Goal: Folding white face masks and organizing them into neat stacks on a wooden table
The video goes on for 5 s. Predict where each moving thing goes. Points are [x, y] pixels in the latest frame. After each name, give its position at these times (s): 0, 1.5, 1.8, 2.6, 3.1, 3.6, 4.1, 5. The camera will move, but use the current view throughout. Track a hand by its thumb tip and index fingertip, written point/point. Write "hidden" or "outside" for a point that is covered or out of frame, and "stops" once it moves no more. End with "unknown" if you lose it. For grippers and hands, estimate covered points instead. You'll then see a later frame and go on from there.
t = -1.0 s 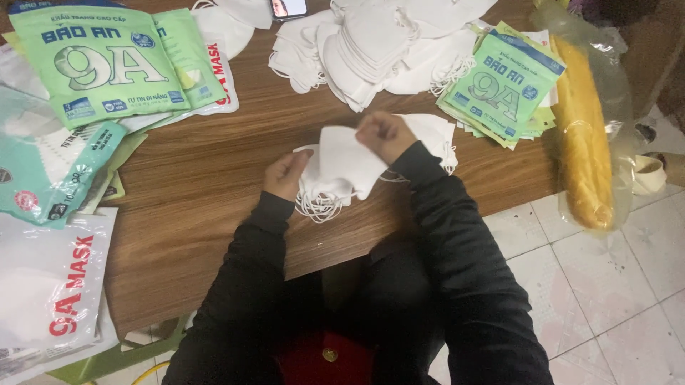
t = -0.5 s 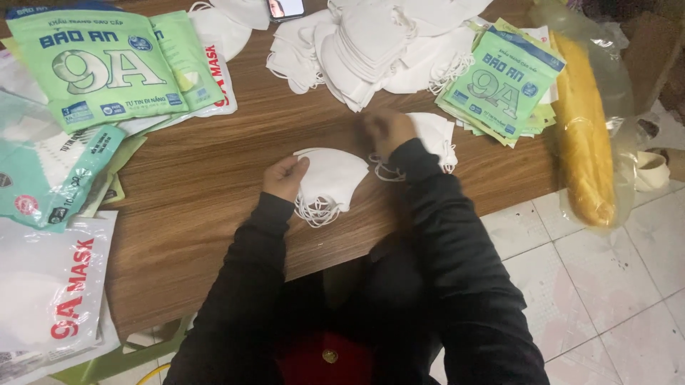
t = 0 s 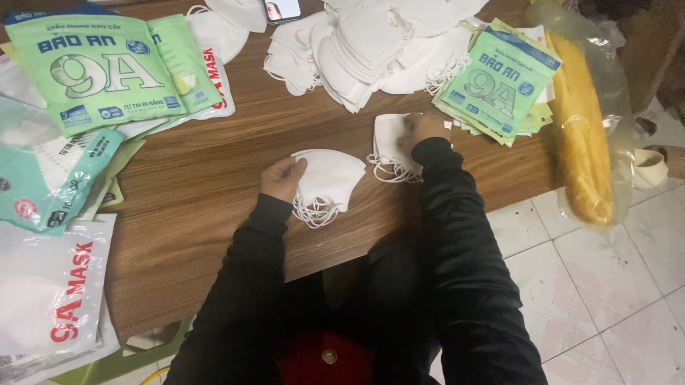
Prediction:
white folded face mask: [395, 137] [328, 177] [329, 177] [329, 177] [329, 177] [329, 177] hidden hidden
white folded face mask: hidden [396, 138] [396, 138] [396, 138] [390, 142] [365, 147] [330, 180] [326, 171]
right hand: [404, 140]/[406, 121] [328, 166]/[332, 157] [388, 121]/[388, 107] [402, 119]/[405, 117] [390, 144]/[392, 121] [367, 119]/[375, 107] [324, 158]/[327, 151] [402, 138]/[401, 119]

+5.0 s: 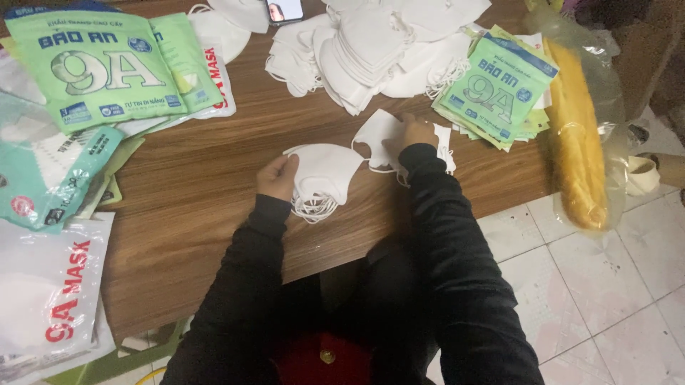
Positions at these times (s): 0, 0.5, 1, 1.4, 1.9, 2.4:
white folded face mask: [384, 137] [379, 121] [329, 176] [328, 174] [328, 174] hidden
white folded face mask: hidden [406, 149] [406, 149] [406, 149] [398, 139] [333, 164]
right hand: [402, 141]/[401, 122] [393, 110]/[396, 104] [334, 164]/[337, 158] [408, 127]/[410, 116] [412, 122]/[413, 119] [344, 148]/[344, 141]

